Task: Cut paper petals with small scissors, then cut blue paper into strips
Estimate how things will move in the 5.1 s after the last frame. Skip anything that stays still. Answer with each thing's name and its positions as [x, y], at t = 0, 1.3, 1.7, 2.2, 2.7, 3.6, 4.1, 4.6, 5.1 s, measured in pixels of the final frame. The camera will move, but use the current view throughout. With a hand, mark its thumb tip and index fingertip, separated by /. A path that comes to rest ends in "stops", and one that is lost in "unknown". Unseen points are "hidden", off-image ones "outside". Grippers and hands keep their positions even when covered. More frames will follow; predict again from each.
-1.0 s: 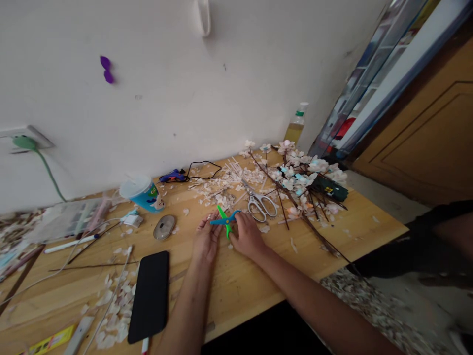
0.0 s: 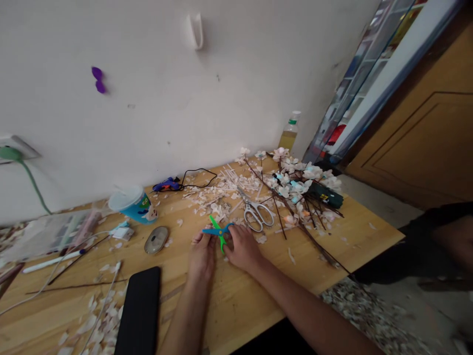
small pale paper petal piece: [200, 237] [205, 230] stops
right hand: [226, 244]/[227, 234] [228, 240]/[227, 236] [229, 239]/[227, 235] [230, 239]/[227, 235] [230, 238]/[228, 236] [234, 235]/[231, 235] [229, 242]/[227, 234] stops

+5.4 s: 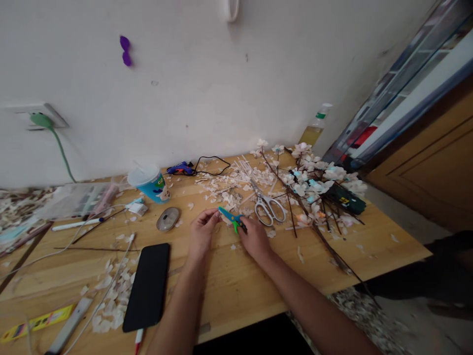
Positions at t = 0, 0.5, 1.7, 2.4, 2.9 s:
small blue and green scissors: [234, 220] [230, 220] [312, 332] [264, 273] [260, 268]
left hand: [219, 213]/[218, 210] [221, 215]/[220, 213] [50, 296]/[49, 293] [247, 190]/[249, 187] [241, 191]/[241, 192]
right hand: [240, 226]/[237, 224] [236, 231]/[235, 225] [300, 336]/[296, 320] [269, 280]/[261, 268] [267, 279]/[261, 271]

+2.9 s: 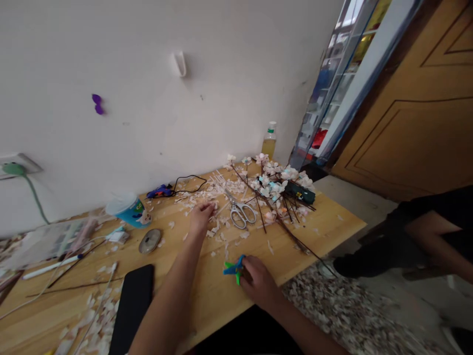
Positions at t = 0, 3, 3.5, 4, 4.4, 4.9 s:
small blue and green scissors: [236, 268] hidden hidden [322, 324] [217, 231] [216, 231]
left hand: [214, 203]/[215, 205] [203, 246]/[209, 241] [203, 230]/[203, 226] [207, 235]/[207, 236] [204, 244]/[204, 243] [206, 243]/[203, 242]

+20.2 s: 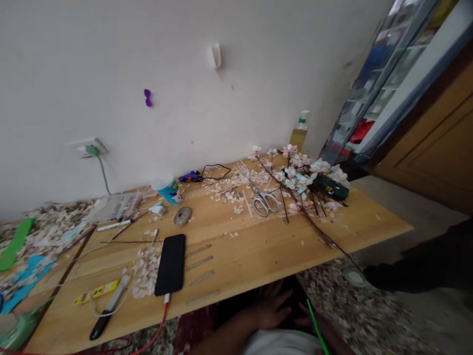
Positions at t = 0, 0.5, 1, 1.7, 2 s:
small blue and green scissors: [316, 325] [262, 299] [265, 297] stops
black smartphone: [171, 264] [171, 264] [175, 262] [167, 263] [159, 267]
right hand: [314, 352]/[301, 319] [268, 308]/[263, 305] [264, 300]/[261, 290] [265, 299]/[257, 287] [265, 299]/[258, 285]

